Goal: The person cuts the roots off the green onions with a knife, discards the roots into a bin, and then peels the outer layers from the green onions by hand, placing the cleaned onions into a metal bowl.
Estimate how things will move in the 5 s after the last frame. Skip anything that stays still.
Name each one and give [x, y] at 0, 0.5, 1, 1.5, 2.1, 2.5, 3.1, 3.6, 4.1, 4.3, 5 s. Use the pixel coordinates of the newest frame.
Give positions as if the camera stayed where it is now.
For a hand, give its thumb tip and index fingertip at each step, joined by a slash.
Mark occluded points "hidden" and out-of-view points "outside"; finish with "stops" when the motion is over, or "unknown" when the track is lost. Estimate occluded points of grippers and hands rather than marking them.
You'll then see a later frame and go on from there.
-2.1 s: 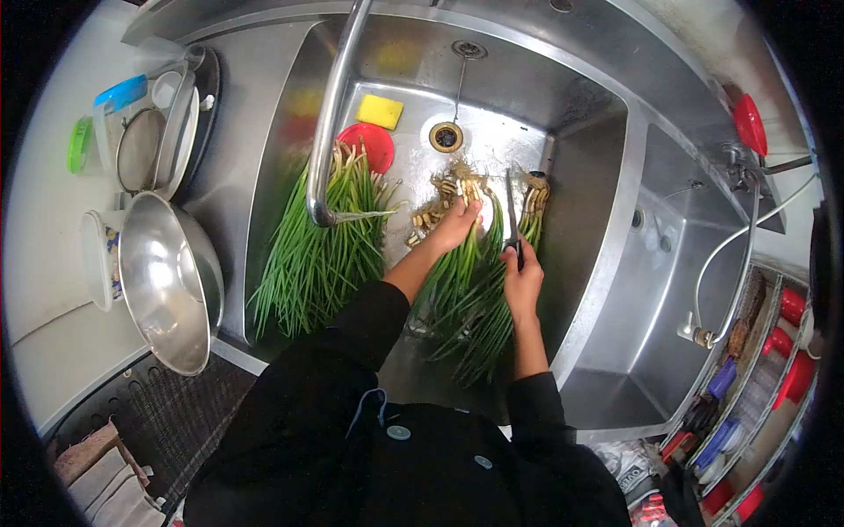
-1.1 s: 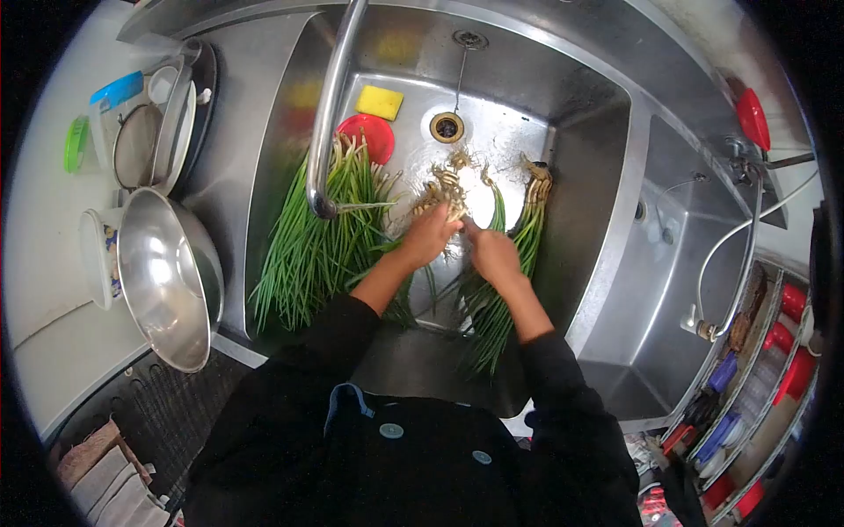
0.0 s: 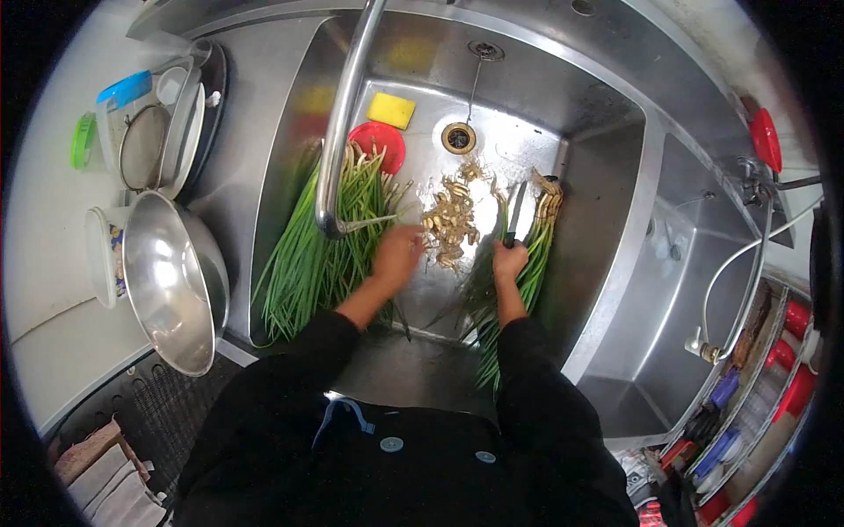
black-handled knife: [513, 221] [485, 229] [475, 232] [537, 241] [506, 244] [542, 230] [515, 245] [475, 243] [463, 235] [460, 243] [516, 227]
small sprig of green onion: [501, 227] [433, 260] [410, 269] hidden hidden hidden hidden hidden hidden hidden hidden
bunch of green onions: [530, 274] [530, 274] [530, 274] [526, 286] [475, 291] [491, 281] [445, 289] [408, 294] [410, 292] [397, 289] [347, 263]
thin green onion with curved root: hidden hidden hidden hidden [514, 254] [514, 254] [514, 254] [514, 254] [514, 254] [514, 254] [488, 251]
left hand: [423, 236]/[419, 227] [456, 211]/[452, 213] [445, 219]/[442, 216] [339, 185]/[325, 161] [500, 214]/[488, 200] [492, 211]/[487, 202] [475, 212]/[465, 213] [455, 235]/[440, 230] [447, 232]/[439, 226] [436, 225]/[430, 216] [359, 227]/[336, 178]
right hand: [497, 237]/[505, 243] [493, 263]/[502, 244] [475, 258]/[480, 237] [533, 243]/[542, 248] [488, 267]/[496, 271] [523, 249]/[532, 251] [514, 260]/[518, 243] [493, 270]/[488, 245] [474, 250]/[468, 231] [470, 259]/[467, 246] [495, 238]/[502, 246]

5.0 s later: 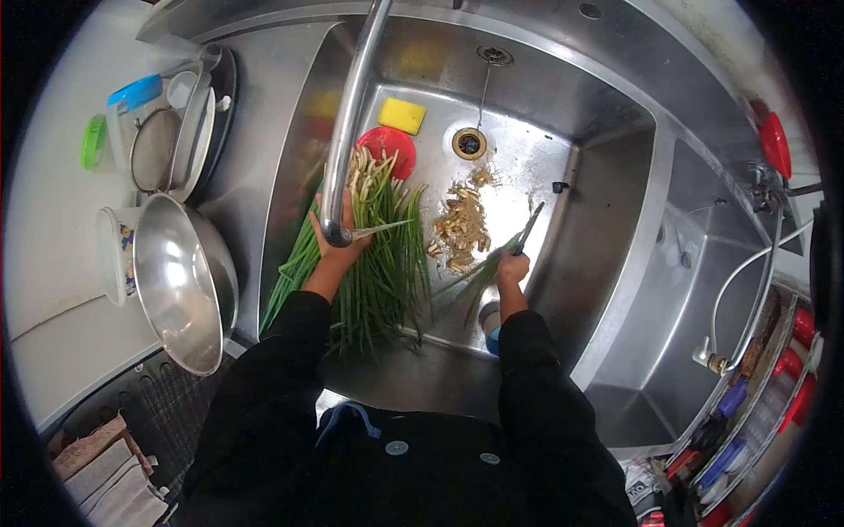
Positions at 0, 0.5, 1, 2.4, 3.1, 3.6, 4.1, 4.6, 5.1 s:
black-handled knife: [526, 233] [495, 249] [484, 241] [518, 258] [528, 261] [556, 290] [496, 360] [386, 391] [398, 361]
thin green onion with curved root: [496, 258] [461, 283] [431, 287] hidden hidden hidden hidden hidden hidden
heap of cut onion roots: [460, 225] [460, 225] [460, 225] [458, 219] [478, 252] [466, 262] [255, 372] [243, 393] [308, 364]
left hand: [369, 232]/[346, 184] [495, 214]/[493, 207] [471, 207]/[468, 204] [484, 272]/[487, 225] [477, 262]/[481, 239] [476, 278]/[478, 245] [238, 453]/[212, 422] [234, 426]/[222, 417] [248, 417]/[251, 411]
right hand: [505, 245]/[512, 252] [475, 270]/[473, 273] [467, 264]/[469, 266] [507, 284]/[515, 278] [520, 290]/[525, 282] [541, 320]/[547, 309] [495, 381]/[501, 366] [412, 410]/[413, 394] [407, 367]/[409, 351]

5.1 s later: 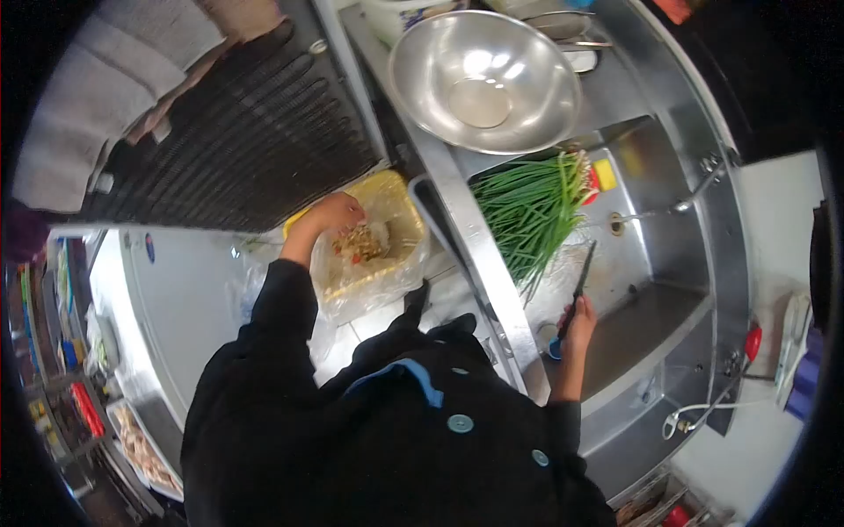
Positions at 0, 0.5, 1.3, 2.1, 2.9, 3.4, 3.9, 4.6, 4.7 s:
black-handled knife: [580, 287] [629, 197] [611, 239] [654, 360] [637, 371] stops
left hand: [363, 217]/[362, 217] [641, 201]/[636, 212] [655, 215]/[649, 218] [652, 222]/[651, 221] [767, 294]/[761, 287] [641, 250]/[649, 241] [680, 235]/[678, 234] unknown
right hand: [580, 296]/[579, 289] [640, 215]/[645, 208] [632, 243]/[624, 243] [647, 379]/[650, 379] [685, 392]/[684, 388] [661, 334]/[659, 333] [652, 321]/[654, 309] unknown

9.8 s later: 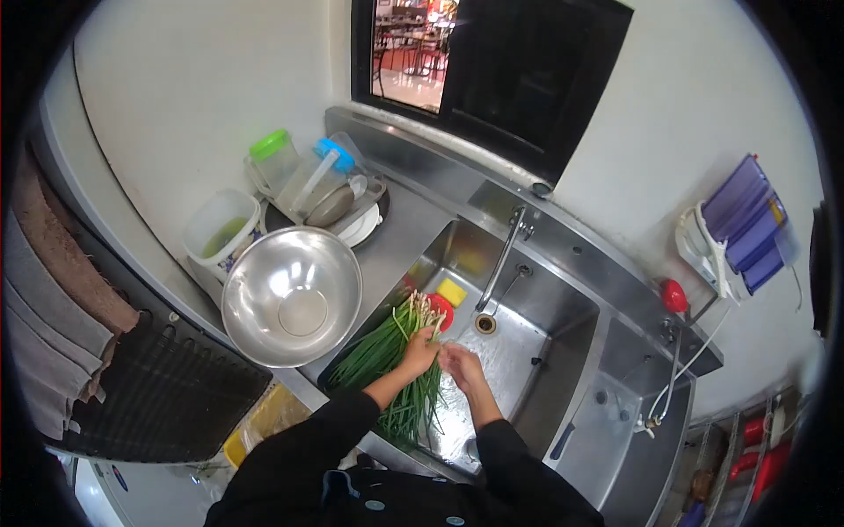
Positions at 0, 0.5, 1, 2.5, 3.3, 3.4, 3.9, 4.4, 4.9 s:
large pile of trimmed green onions: [393, 362] [401, 362] [413, 361] [426, 383] stops
single long green onion: hidden hidden hidden [478, 346] [472, 351] [474, 351] [443, 338] [448, 335] [462, 327]
left hand: [439, 337]/[436, 323] [409, 344]/[391, 315] [446, 394]/[443, 357] [471, 313]/[470, 316] [476, 325]/[467, 332] [465, 313]/[460, 318] [455, 325]/[452, 326] [465, 330]/[467, 334] [469, 325]/[466, 328]
right hand: [454, 345]/[448, 342] [453, 332]/[446, 330] [442, 368]/[453, 364] [478, 340]/[478, 342] [469, 341]/[466, 342] [471, 343]/[469, 345] [466, 314]/[464, 313] [476, 329]/[471, 327] [498, 331]/[490, 335]

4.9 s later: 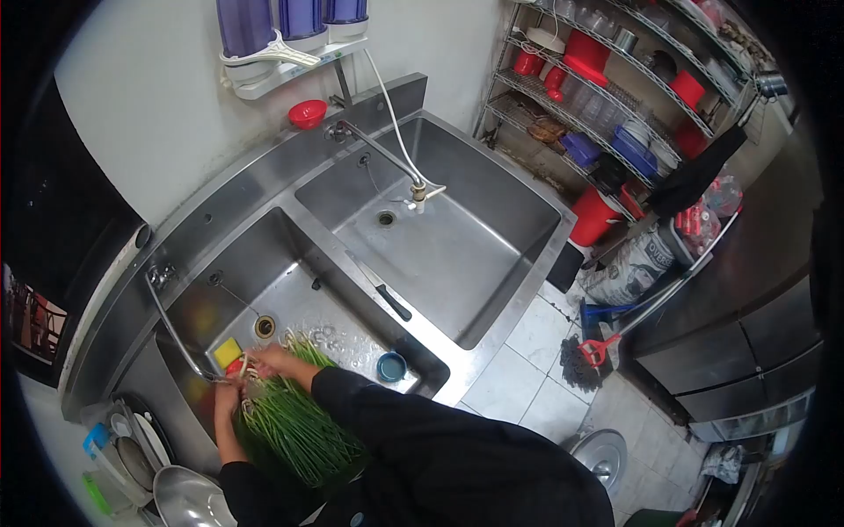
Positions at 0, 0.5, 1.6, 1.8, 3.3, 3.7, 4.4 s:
single long green onion: [240, 382] [231, 401] [204, 479] outside outside hidden outside
large stainless steel bowl: [193, 499] [193, 499] [193, 499] [193, 499] [194, 504] outside [210, 525]
left hand: [241, 371]/[245, 374] [232, 401]/[239, 401] [205, 430]/[203, 435] [155, 506]/[154, 511] outside outside outside
right hand: [250, 347]/[252, 357] [228, 361]/[223, 362] [245, 355]/[244, 364] [243, 384]/[242, 388] [248, 453]/[249, 460] [271, 425]/[272, 433] [270, 393]/[268, 393]

